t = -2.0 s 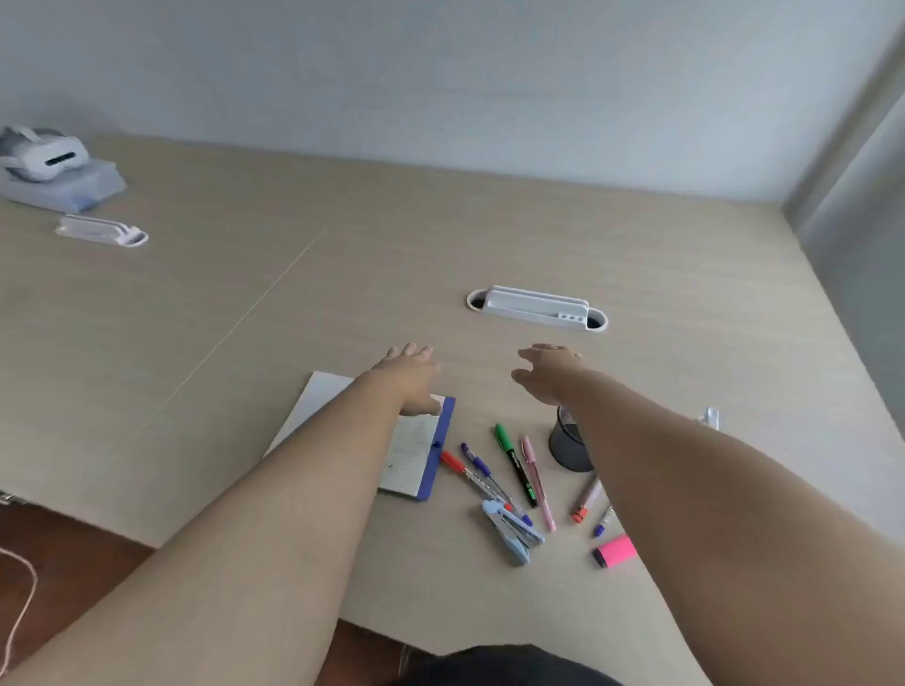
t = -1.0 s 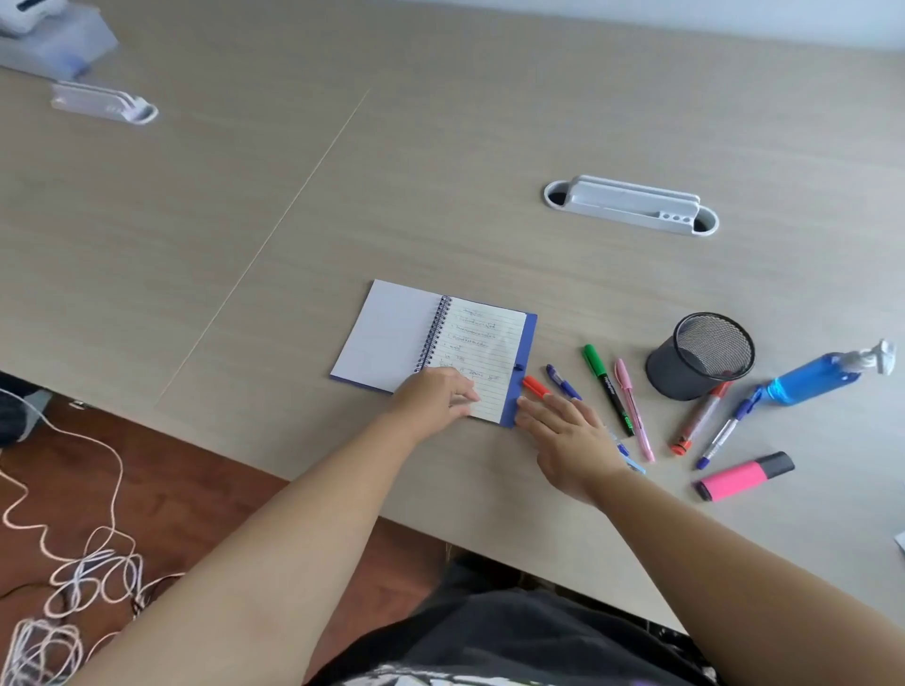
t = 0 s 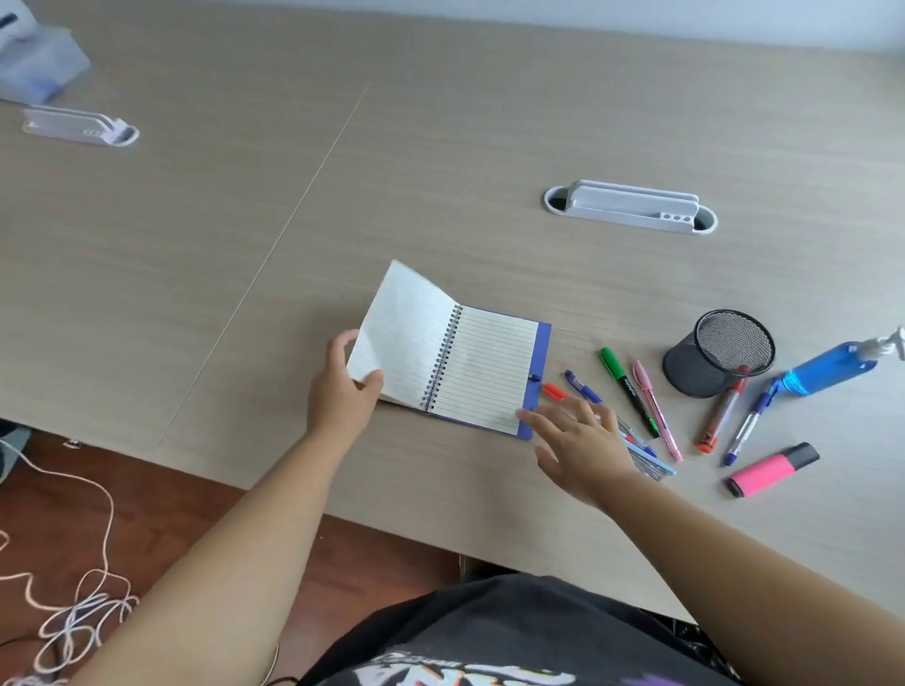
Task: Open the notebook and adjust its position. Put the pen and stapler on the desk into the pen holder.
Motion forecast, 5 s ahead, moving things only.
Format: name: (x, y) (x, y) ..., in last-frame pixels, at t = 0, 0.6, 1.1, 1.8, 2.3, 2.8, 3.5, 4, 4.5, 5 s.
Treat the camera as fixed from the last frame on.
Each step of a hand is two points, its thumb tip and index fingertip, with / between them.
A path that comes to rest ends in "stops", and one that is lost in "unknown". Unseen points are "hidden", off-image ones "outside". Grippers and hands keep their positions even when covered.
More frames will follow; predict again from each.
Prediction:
blue spiral notebook: (444, 359) (447, 361) (459, 311) (496, 249) (501, 244) stops
blue ballpoint pen: (605, 409) (605, 409) (605, 409) (605, 409) (605, 409) (602, 397) (730, 313) (732, 326) (715, 326) (715, 326)
green marker: (629, 390) (629, 390) (629, 390) (629, 390) (629, 390) (620, 365) (756, 353) (739, 328) stops
pink pen: (656, 410) (656, 410) (656, 410) (656, 410) (656, 410) (656, 410) (656, 410) (656, 410) (659, 415) (694, 369)
thick orange-capped marker: (721, 413) (721, 413) (721, 413) (721, 413) (721, 413) (721, 413) (721, 413) (721, 413) (738, 405) (842, 311)
left hand: (376, 374)/(359, 336) (413, 409)/(417, 390) (427, 347)/(434, 332) (472, 285)/(479, 270) (501, 307)/(508, 290) (575, 380)/(582, 371) (724, 284)/(732, 267) (745, 293)/(753, 278) (637, 382)/(654, 369) (679, 364)/(683, 356)
right hand: (537, 445)/(520, 410) (535, 449)/(533, 435) (535, 358)/(528, 354) (578, 291)/(563, 284) (586, 315)/(581, 296) (631, 379)/(621, 340) (752, 359)/(791, 315) (726, 413)/(743, 391) (726, 411)/(756, 394) (785, 329)/(791, 320)

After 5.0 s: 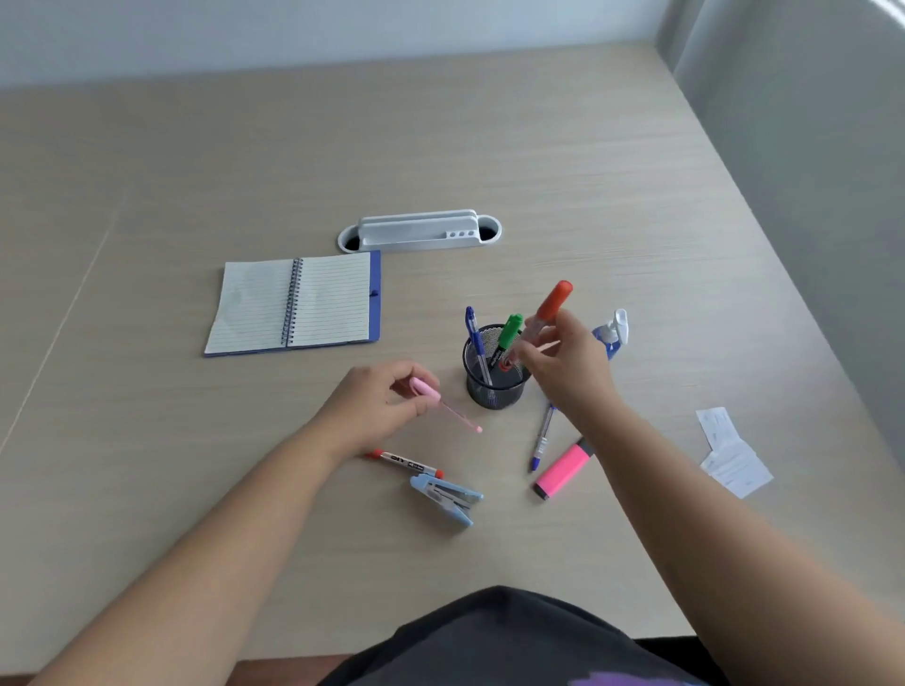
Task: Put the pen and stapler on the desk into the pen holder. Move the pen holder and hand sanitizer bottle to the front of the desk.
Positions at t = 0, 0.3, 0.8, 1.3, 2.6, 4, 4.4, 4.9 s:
pink pen: (444, 405) (473, 343) (405, 208) stops
thick orange-capped marker: (536, 324) (532, 352) (433, 206) stops
thin red marker: (404, 463) (404, 463) (404, 463) (406, 444) (412, 216) stops
blue ballpoint pen: (544, 429) (544, 429) (544, 429) (545, 402) (442, 213) stops
pink highlighter: (563, 468) (563, 468) (563, 468) (563, 468) (568, 477) (422, 239) stops
light blue stapler: (447, 498) (447, 498) (447, 498) (447, 498) (453, 499) (474, 369) (464, 373) (456, 358)
black mesh pen holder: (496, 368) (496, 368) (496, 368) (496, 368) (496, 368) (496, 368) (489, 367) (482, 353)
left hand: (434, 401)/(437, 393) (470, 330)/(468, 324) (450, 350)/(446, 312) (382, 455)/(386, 445) (444, 519)/(458, 471) (464, 381)/(483, 358) (453, 380)/(467, 343) (463, 382)/(452, 336)
right hand: (519, 342)/(526, 331) (523, 357)/(527, 351) (555, 414)/(557, 412) (542, 399)/(563, 372) (569, 447)/(585, 435) (544, 373)/(550, 354) (514, 385)/(522, 343) (499, 369)/(509, 329)

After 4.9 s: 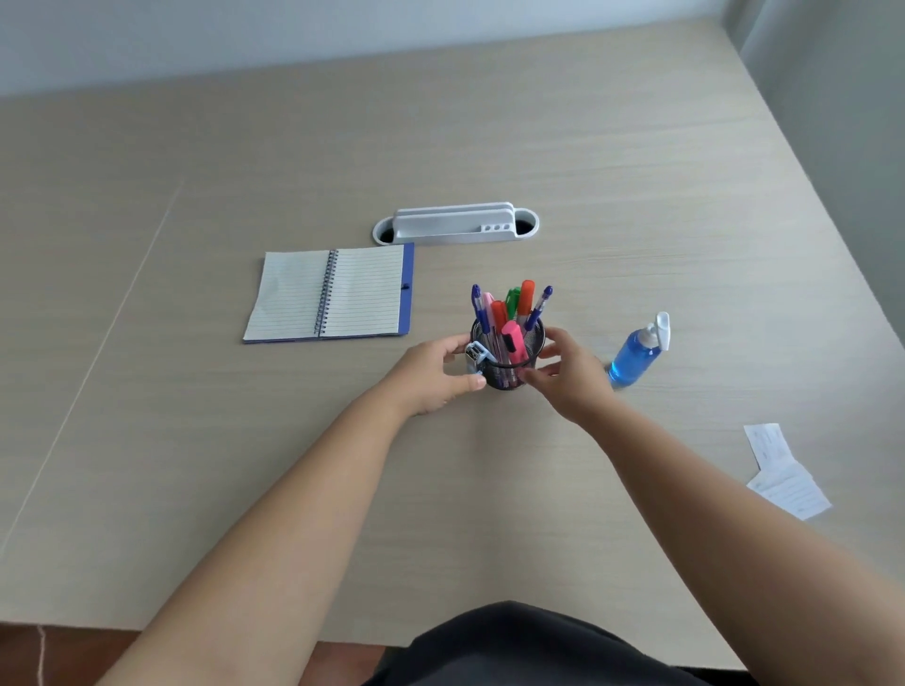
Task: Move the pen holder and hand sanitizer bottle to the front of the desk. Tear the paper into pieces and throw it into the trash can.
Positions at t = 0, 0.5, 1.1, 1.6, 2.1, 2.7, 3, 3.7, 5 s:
light blue stapler: (478, 356) (430, 275) (419, 241) stops
black mesh pen holder: (506, 352) (462, 283) (449, 250) stops
blue hand sanitizer pump bottle: (638, 355) (638, 355) (638, 355) (638, 355) (610, 338) (509, 236) stops
left hand: (483, 382)/(475, 334) (440, 288)/(430, 264) (427, 247)/(422, 242) (436, 347)/(422, 316) (434, 347)/(420, 316) (431, 348)/(419, 316) (432, 348)/(421, 316) (557, 360)/(552, 331) (763, 467)/(789, 443)
right hand: (522, 369)/(535, 329) (465, 295)/(484, 264) (467, 287)/(478, 240) (599, 416)/(628, 399) (586, 355)/(612, 342) (493, 256)/(516, 245) (487, 256)/(511, 245) (627, 375)/(648, 354) (773, 505)/(799, 490)

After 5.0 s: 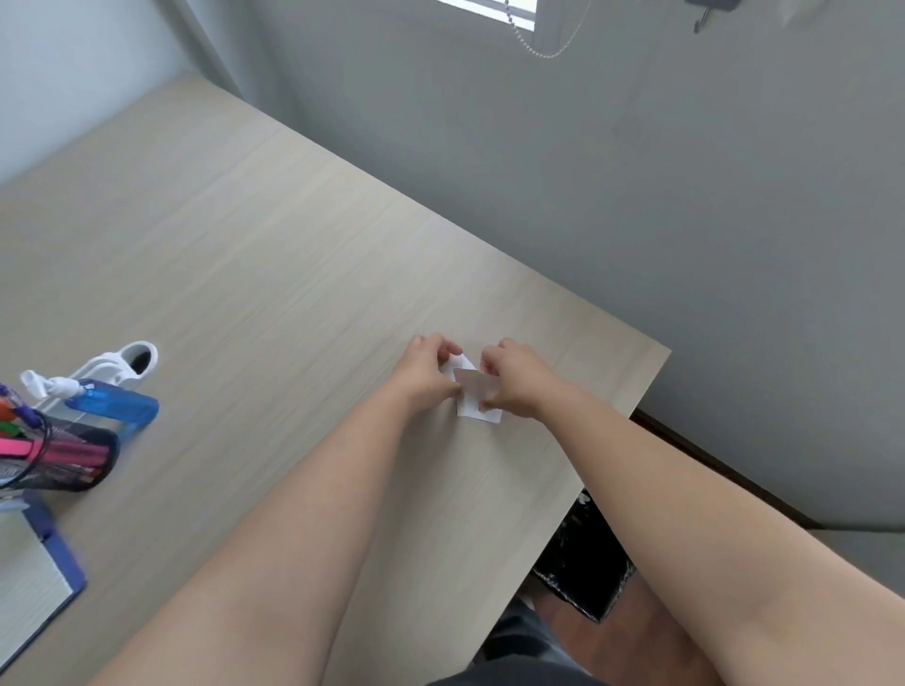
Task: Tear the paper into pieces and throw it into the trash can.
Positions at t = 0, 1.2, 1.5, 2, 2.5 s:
narrow white paper slip: (455, 366) (481, 387) (585, 425) (630, 508) hidden
rectangular white paper slip: (479, 396) (534, 402) (671, 414) (684, 520) (641, 548)
left hand: (456, 387)/(457, 354) (496, 391)/(472, 376) (593, 427)/(592, 390) (630, 480)/(647, 493) (634, 481)/(653, 486)
right hand: (481, 405)/(486, 380) (532, 403)/(537, 381) (678, 415)/(657, 407) (681, 524)/(697, 508) (679, 526)/(691, 506)

